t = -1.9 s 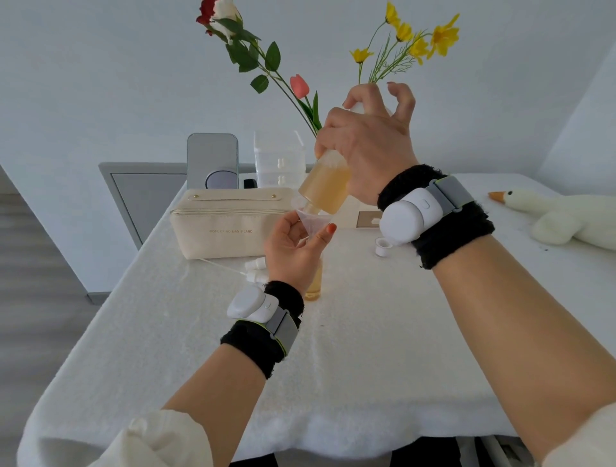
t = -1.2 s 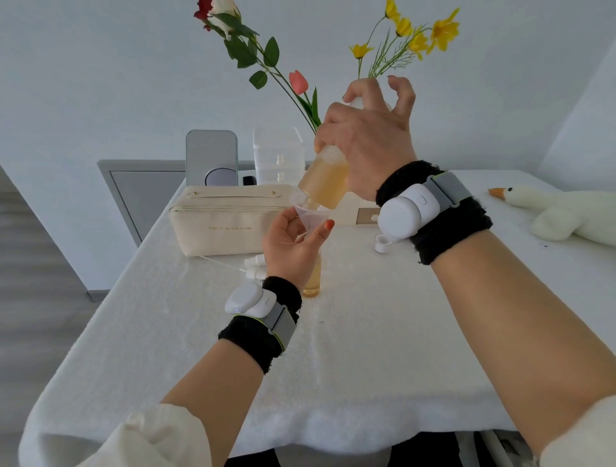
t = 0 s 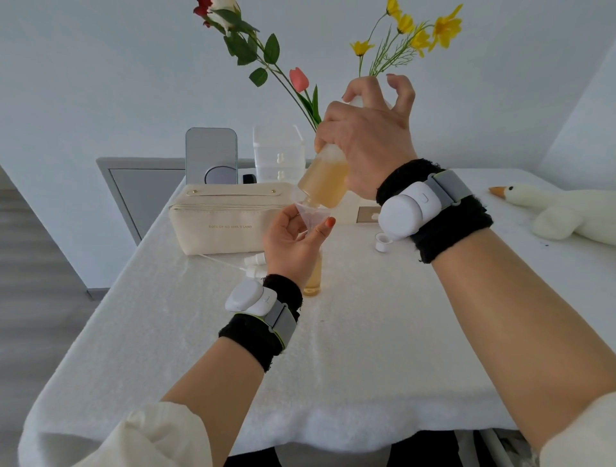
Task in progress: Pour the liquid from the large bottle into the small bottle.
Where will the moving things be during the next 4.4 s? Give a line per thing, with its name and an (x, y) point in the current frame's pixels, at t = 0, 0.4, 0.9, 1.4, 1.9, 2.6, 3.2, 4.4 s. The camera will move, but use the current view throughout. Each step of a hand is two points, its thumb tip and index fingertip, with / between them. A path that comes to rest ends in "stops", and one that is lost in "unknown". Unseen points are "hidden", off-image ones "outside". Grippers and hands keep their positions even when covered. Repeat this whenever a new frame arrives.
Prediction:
large frosted bottle of amber liquid: (337, 151) (336, 152) (337, 154) (337, 154) (337, 156) (344, 155) (371, 170) (406, 234)
right hand: (364, 159)/(329, 148) (364, 163)/(326, 149) (364, 162)/(327, 152) (365, 162)/(327, 150) (365, 162)/(326, 151) (369, 167)/(332, 146) (387, 191)/(351, 154) (386, 249)/(403, 229)

